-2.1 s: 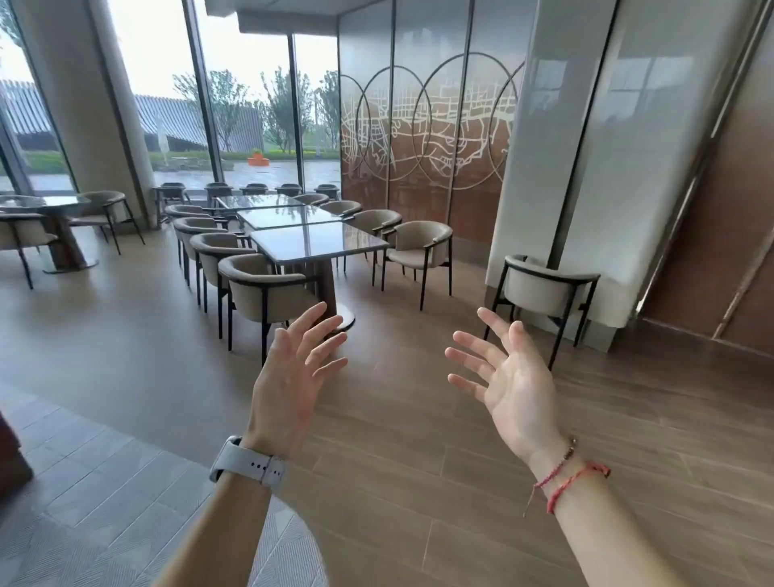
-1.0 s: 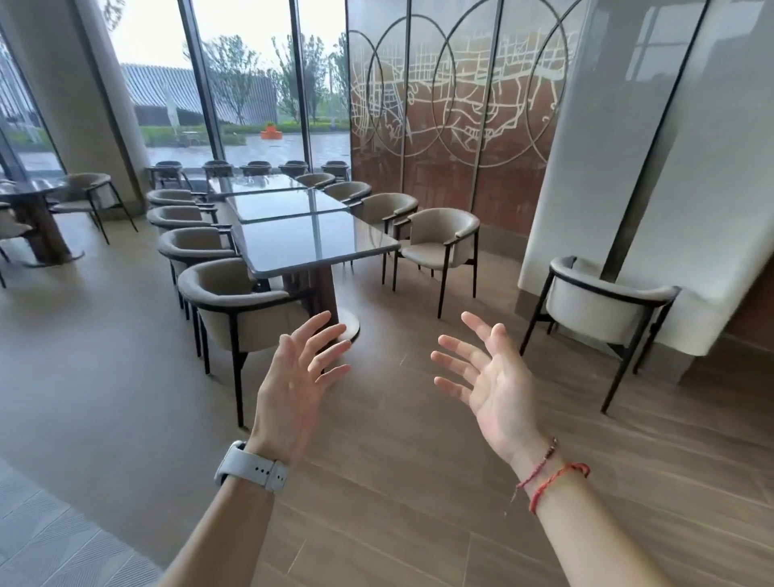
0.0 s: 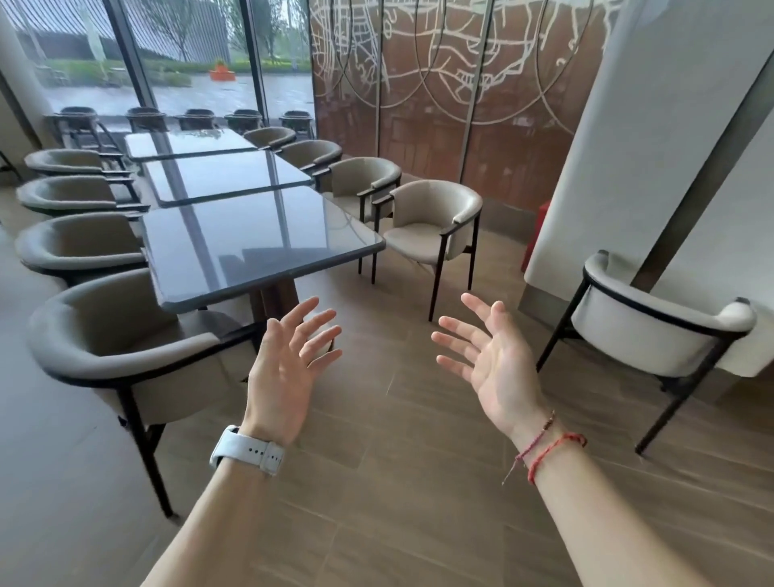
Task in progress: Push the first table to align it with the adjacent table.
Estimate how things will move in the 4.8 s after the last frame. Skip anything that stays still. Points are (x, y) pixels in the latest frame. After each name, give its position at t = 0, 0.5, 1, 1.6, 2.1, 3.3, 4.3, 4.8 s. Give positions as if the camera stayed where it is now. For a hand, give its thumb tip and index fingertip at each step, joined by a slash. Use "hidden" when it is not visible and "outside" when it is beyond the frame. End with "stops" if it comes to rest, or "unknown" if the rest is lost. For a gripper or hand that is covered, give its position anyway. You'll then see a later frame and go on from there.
dark speckled stone-top square table: (256, 236) (256, 236) (256, 236) (256, 236) (256, 236) (268, 237) (275, 237) (274, 236)
left hand: (277, 315)/(319, 299) (360, 210)/(368, 217) (331, 187)/(334, 198) (315, 189)/(318, 202) (320, 209)/(321, 214) (325, 254)/(311, 252) stops
right hand: (492, 300)/(460, 296) (467, 216)/(446, 222) (409, 194)/(396, 203) (378, 190)/(369, 201) (369, 200)/(360, 209) (335, 252)/(335, 246) stops

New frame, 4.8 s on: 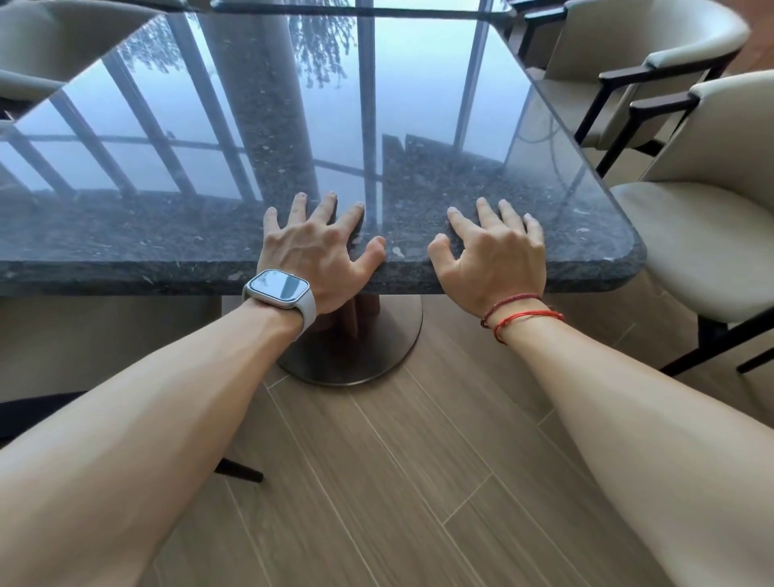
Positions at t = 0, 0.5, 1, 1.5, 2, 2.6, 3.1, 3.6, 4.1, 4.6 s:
dark speckled stone-top square table: (314, 121) (326, 117) (334, 112) (329, 107) (280, 92) (280, 92) (280, 92) (280, 92) (267, 85) (269, 96)
left hand: (379, 239)/(356, 206) (396, 227)/(371, 195) (409, 216)/(381, 186) (409, 219)/(381, 189) (366, 169)/(362, 143) unknown
right hand: (444, 236)/(452, 213) (459, 220)/(464, 200) (470, 209)/(471, 191) (470, 209)/(472, 190) (436, 206)/(473, 177) unknown

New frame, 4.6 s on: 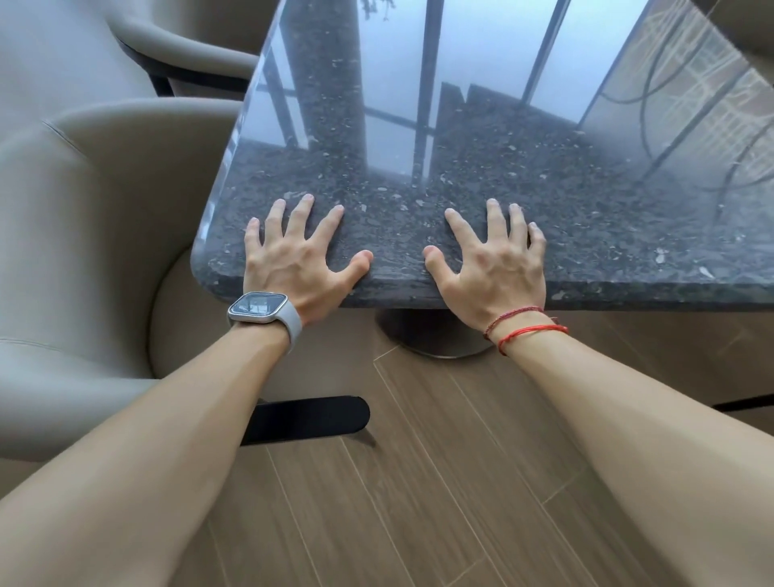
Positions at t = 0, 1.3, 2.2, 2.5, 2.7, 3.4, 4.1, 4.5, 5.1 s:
dark speckled stone-top square table: (496, 97) (491, 119) (467, 116) (457, 115) (456, 113) (533, 95) (570, 83) (594, 95) (580, 120)
left hand: (366, 250)/(335, 208) (353, 241)/(328, 199) (330, 215)/(311, 179) (325, 210)/(306, 176) (325, 210)/(308, 176) (324, 211)/(302, 186) (640, 237)/(595, 211) (674, 252)/(632, 202) (670, 246)/(633, 201)
right hand: (432, 248)/(453, 214) (444, 248)/(445, 224) (410, 226)/(419, 199) (405, 223)/(415, 198) (404, 223)/(416, 199) (399, 225)/(414, 200) (702, 230)/(681, 241) (736, 235)/(742, 207) (732, 244)/(721, 220)

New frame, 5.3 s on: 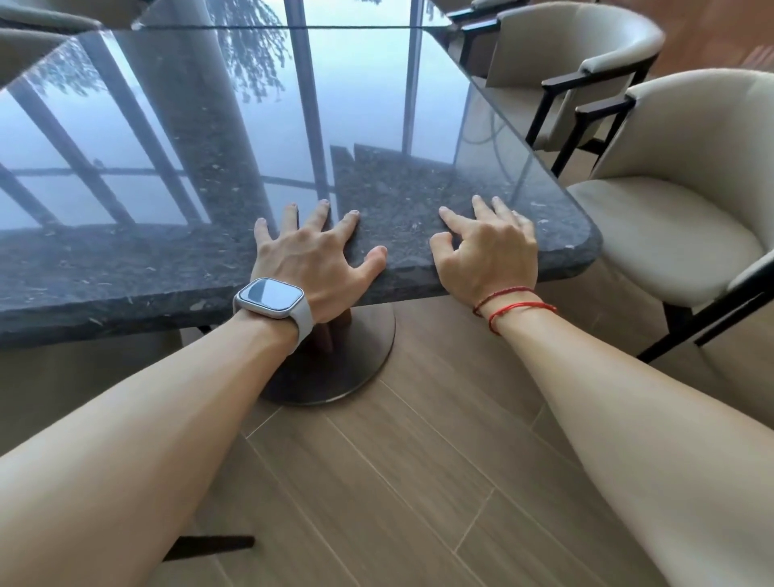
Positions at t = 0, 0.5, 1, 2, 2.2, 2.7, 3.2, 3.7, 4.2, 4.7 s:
dark speckled stone-top square table: (260, 136) (264, 136) (237, 126) (163, 121) (150, 130) (101, 132) (102, 134) (160, 133) (168, 113) (219, 135)
left hand: (382, 247)/(353, 211) (384, 245)/(356, 209) (381, 250)/(362, 216) outside outside outside outside outside (178, 255)/(173, 229) (271, 265)/(243, 220)
right hand: (445, 234)/(443, 214) (448, 234)/(443, 214) (449, 230)/(449, 213) (55, 280)/(119, 242) (67, 280)/(123, 242) (70, 277)/(126, 244) (61, 277)/(119, 242) (67, 281)/(122, 244) (256, 253)/(285, 235) (329, 245)/(361, 223)

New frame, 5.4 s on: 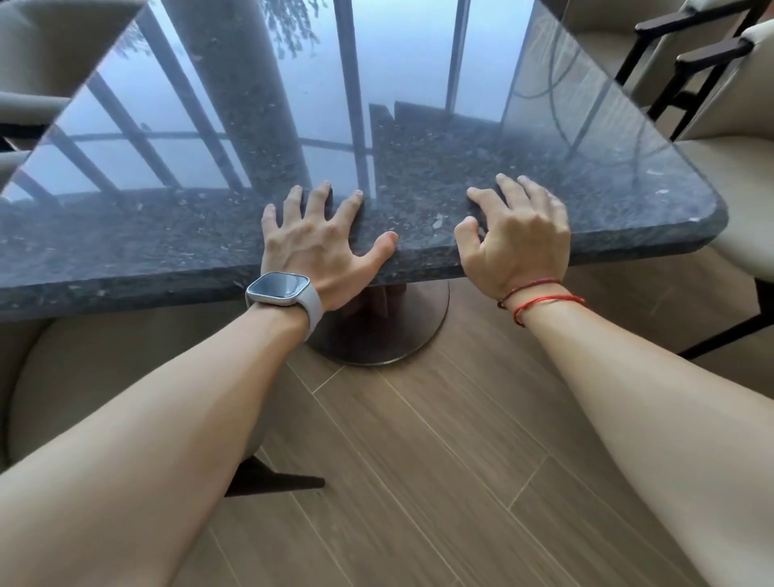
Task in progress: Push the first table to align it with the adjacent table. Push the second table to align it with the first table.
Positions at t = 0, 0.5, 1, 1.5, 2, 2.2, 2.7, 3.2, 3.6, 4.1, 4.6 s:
left hand: (392, 235)/(356, 196) (356, 205)/(357, 200) unknown
right hand: (474, 219)/(476, 196) (466, 197)/(464, 170) (469, 51)/(402, 3) unknown

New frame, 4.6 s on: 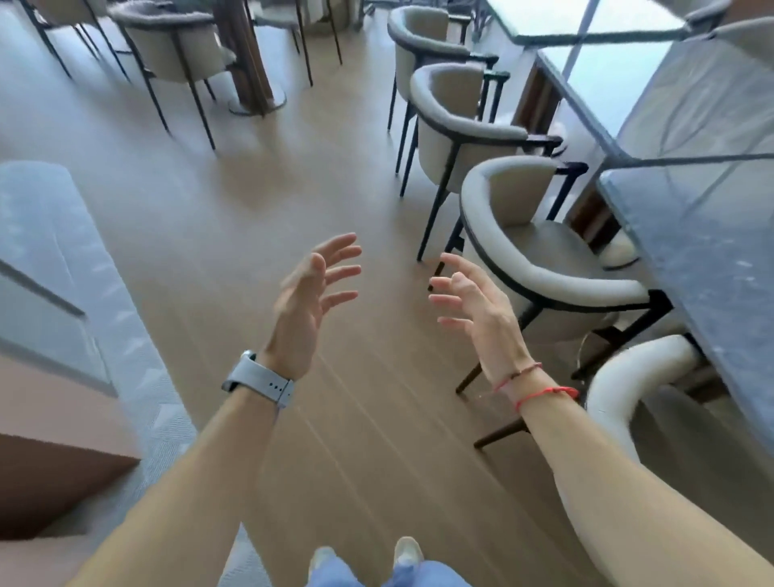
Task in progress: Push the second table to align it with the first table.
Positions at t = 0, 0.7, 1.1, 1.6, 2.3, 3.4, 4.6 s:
dark speckled stone-top square table: (714, 266) (714, 266) (714, 266) (714, 266) outside (771, 250) (771, 257)
left hand: (326, 251)/(355, 238) (452, 83)/(483, 111) (578, 103)/(603, 126) (662, 156)/(676, 176) (677, 245)/(686, 242) (679, 253)/(693, 241) (685, 251)/(697, 241)
right hand: (453, 276)/(438, 256) (546, 169)/(549, 155) (654, 193)/(660, 185) (722, 227)/(726, 228) (706, 288)/(726, 302) (708, 293)/(737, 303) (714, 291)/(741, 303)

